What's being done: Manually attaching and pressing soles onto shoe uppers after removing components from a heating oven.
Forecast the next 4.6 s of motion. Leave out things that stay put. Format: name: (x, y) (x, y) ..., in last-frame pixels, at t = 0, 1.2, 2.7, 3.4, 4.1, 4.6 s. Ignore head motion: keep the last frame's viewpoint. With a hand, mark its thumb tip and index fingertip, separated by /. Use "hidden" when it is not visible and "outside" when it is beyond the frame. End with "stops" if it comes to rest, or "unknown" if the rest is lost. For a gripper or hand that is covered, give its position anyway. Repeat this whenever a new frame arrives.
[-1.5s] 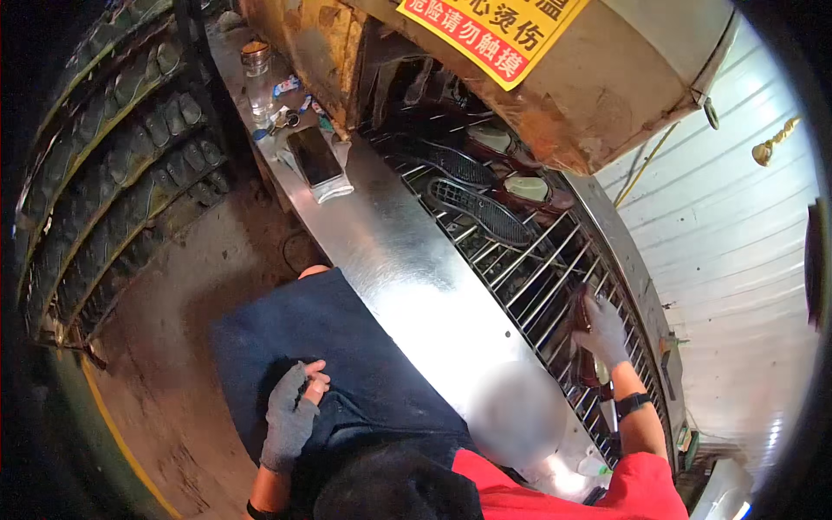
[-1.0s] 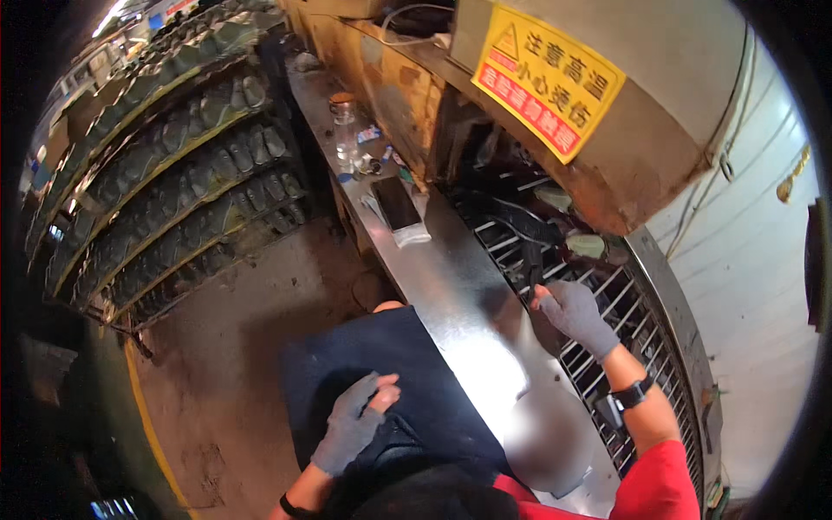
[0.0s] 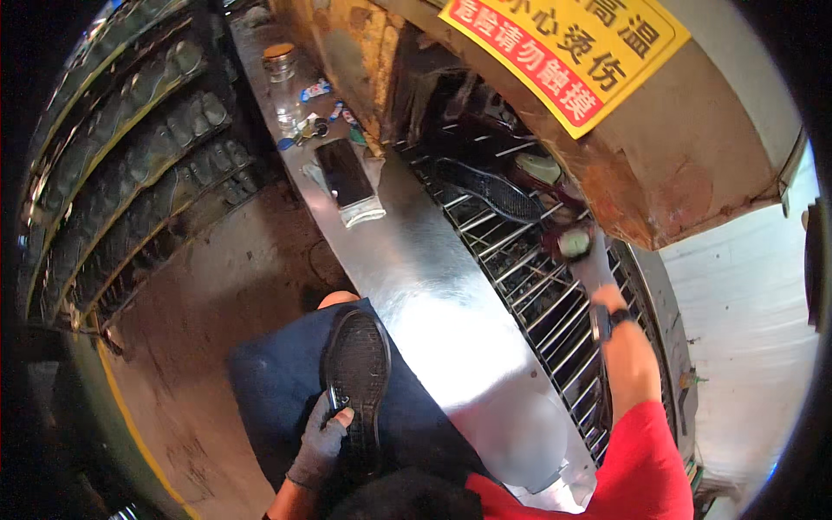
black rubber sole: (355, 383) (352, 404) (278, 423) (265, 433) (334, 405) (334, 413)
burgundy shoe upper on a last: (569, 242) (416, 378) (340, 418) (300, 487) (381, 425) (365, 429)
left hand: (345, 411)/(334, 389) (352, 332)/(337, 301) (225, 391)/(282, 334) (303, 508)/(249, 422) (342, 416)/(322, 345) (324, 432)/(332, 383)
right hand: (595, 226)/(578, 222) (454, 381)/(414, 376) (367, 400)/(336, 401) (351, 467)/(331, 453) (391, 445)/(369, 372) (363, 459)/(351, 393)

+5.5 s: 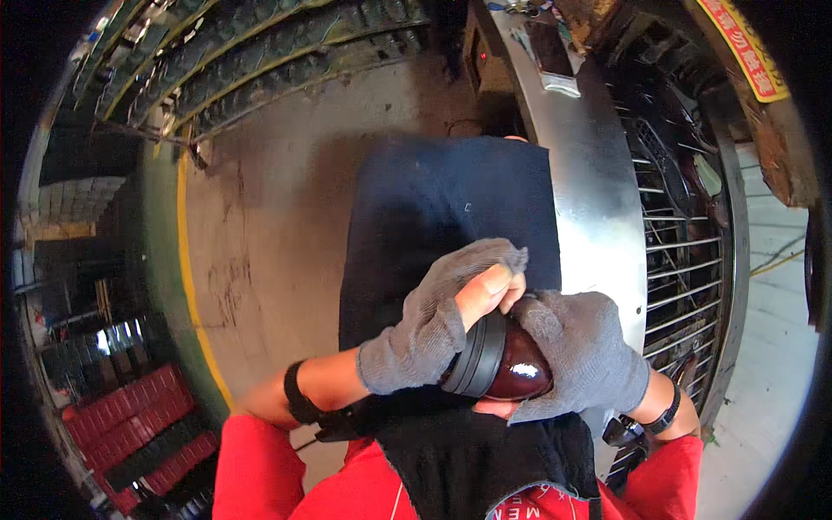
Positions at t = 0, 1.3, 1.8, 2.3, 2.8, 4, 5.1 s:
black rubber sole: (476, 356) (500, 253) (497, 186) (449, 265) (440, 284) (450, 244) (462, 299)
burgundy shoe upper on a last: (517, 364) (448, 280) (483, 287) (505, 264) (497, 277) (501, 261) (506, 270)
left hand: (503, 267)/(495, 298) (370, 214)/(473, 221) (431, 281)/(428, 215) (452, 93)/(521, 116) (466, 111)/(493, 143) (458, 278)/(446, 234) (478, 200)/(474, 150)
right hand: (493, 408)/(516, 316) (494, 316)/(501, 255) (482, 288)/(497, 158) (556, 236)/(491, 216) (547, 321)/(512, 272) (533, 326)/(515, 260) (519, 309)/(523, 270)

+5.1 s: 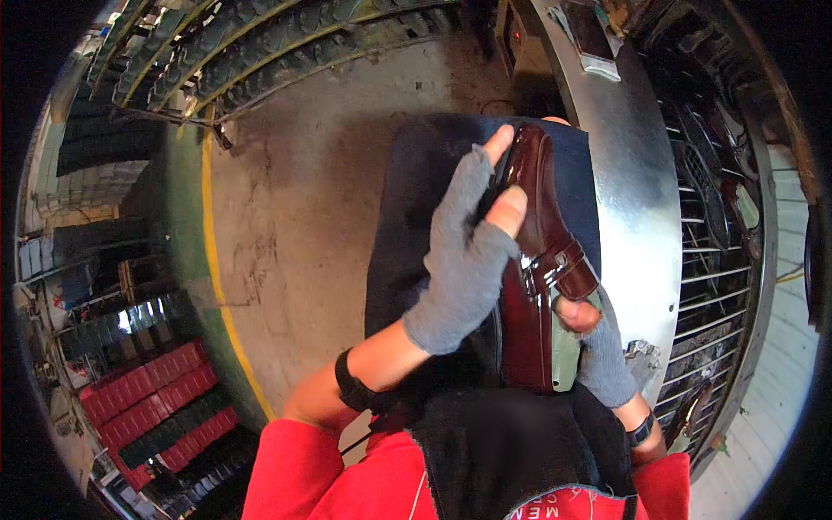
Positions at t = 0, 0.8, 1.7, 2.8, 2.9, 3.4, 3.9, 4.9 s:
black rubber sole: (498, 292) (507, 148) hidden hidden hidden (679, 394) stops
burgundy shoe upper on a last: (543, 263) (538, 170) hidden (695, 391) stops
black rubber sole: (702, 188) (702, 188) (702, 188) (515, 221) (507, 221) (524, 242) (502, 235) (502, 185)
burgundy shoe upper on a last: (745, 212) (745, 212) (745, 212) (730, 225) (726, 226) (665, 264) (554, 252) (582, 216)
left hand: (521, 188)/(516, 134) (497, 203)/(493, 182) (508, 194)/(515, 197) (509, 246)/(516, 231) (507, 245)/(512, 229) (568, 167)/(573, 147) (477, 132)/(581, 140) (499, 80)/(546, 76)
right hand: (555, 305)/(559, 262) (571, 191)/(539, 183) (692, 295)/(706, 280) (720, 241)/(747, 225) (737, 245)/(747, 233) (692, 309)/(654, 261) (622, 244)/(539, 244) (654, 218)/(547, 211)

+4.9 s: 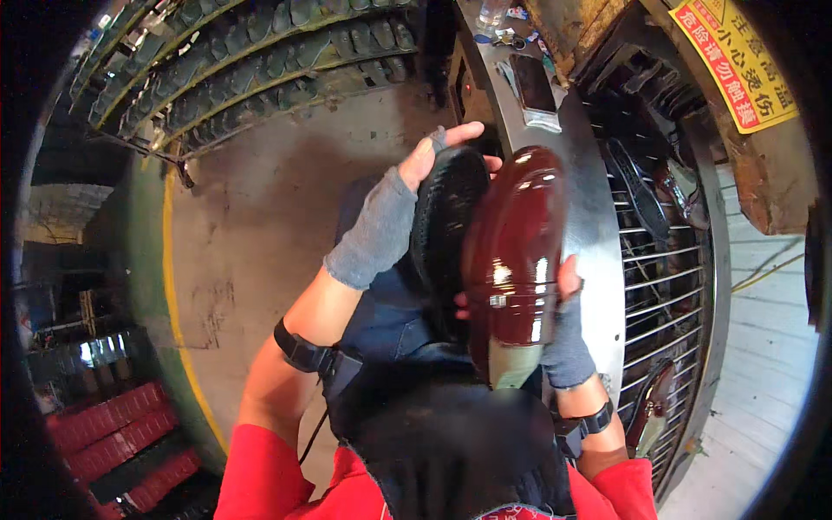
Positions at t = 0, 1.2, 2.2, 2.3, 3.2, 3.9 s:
black rubber sole: (445, 234) (418, 244) (471, 263) (485, 258) (449, 375) (458, 297)
burgundy shoe upper on a last: (515, 260) (457, 300) (528, 304) (526, 300) (510, 381) (488, 314)
left hand: (439, 146)/(482, 137) (462, 313)/(466, 191) (509, 259)/(505, 207) (507, 248)/(510, 221) (472, 316)/(479, 330) (413, 229)/(452, 271)
right hand: (584, 254)/(486, 256) (509, 292)/(443, 297) (532, 322)/(535, 245) (526, 325)/(529, 248) (476, 437)/(501, 324) (559, 265)/(496, 270)

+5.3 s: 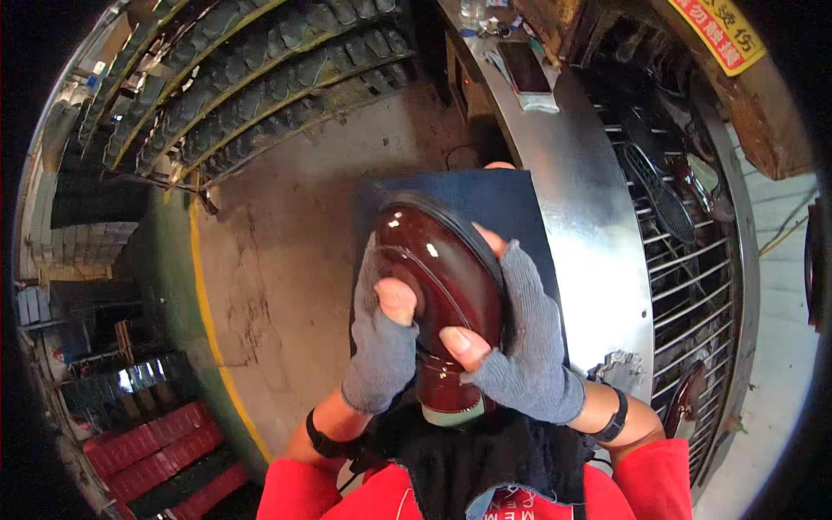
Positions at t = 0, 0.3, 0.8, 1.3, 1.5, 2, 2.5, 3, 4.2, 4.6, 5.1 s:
black rubber sole: (462, 227) (440, 222) (412, 211) (445, 316) (443, 323) (452, 330) (433, 215) (553, 242) hidden hidden hidden
burgundy shoe upper on a last: (442, 299) (446, 303) (409, 308) (432, 303) (439, 308) (448, 290) (452, 211) (573, 229) (686, 384) stops
black rubber sole: (658, 192) (658, 192) (658, 192) (658, 192) (658, 192) (658, 192) (658, 192) (658, 192) (575, 219) (485, 250) (495, 252)
burgundy shoe upper on a last: (705, 187) (705, 187) (705, 187) (705, 187) (705, 187) (705, 187) (705, 187) (705, 187) (705, 187) (715, 245) (708, 254)
left hand: (369, 284)/(425, 239) (433, 308)/(401, 254) (442, 251)/(429, 167) (451, 161)/(468, 176) (449, 181)/(467, 190) (447, 234)/(438, 187) (432, 243)/(446, 223) (480, 240)/(501, 244) (544, 273)/(556, 241) (456, 281)/(451, 265) (475, 280)/(477, 263)
right hand: (445, 335)/(485, 223) (438, 319)/(443, 184) (491, 274)/(436, 262) (540, 271)/(480, 274) (518, 331)/(503, 295) (508, 296)/(484, 290) (500, 210)/(467, 211) (612, 238)/(564, 234) (652, 171)/(622, 187) (708, 213)/(707, 220) (724, 249)/(712, 236)

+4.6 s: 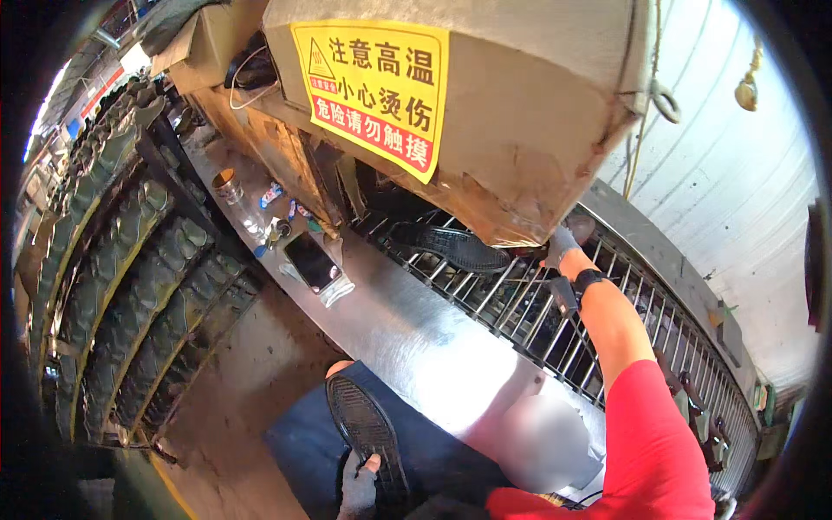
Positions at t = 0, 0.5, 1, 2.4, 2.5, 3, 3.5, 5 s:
black rubber sole: (367, 435) (375, 435) (388, 466) (324, 452) (323, 452) (323, 464) (282, 485) outside
burgundy shoe upper on a last: (572, 231) (565, 257) (385, 452) (345, 476) (348, 478) (335, 516) outside outside
left hand: (371, 460)/(362, 447) (375, 460)/(372, 442) (321, 427)/(306, 393) (244, 452)/(277, 408) (246, 455)/(278, 410) (336, 519)/(286, 454) outside/(219, 506) outside/(353, 513)
right hand: (544, 216)/(551, 216) (577, 238)/(560, 236) (448, 465)/(414, 410) (367, 449)/(353, 451) (369, 449)/(355, 452) (376, 471)/(366, 483) (394, 493)/(379, 493) outside/(369, 503)

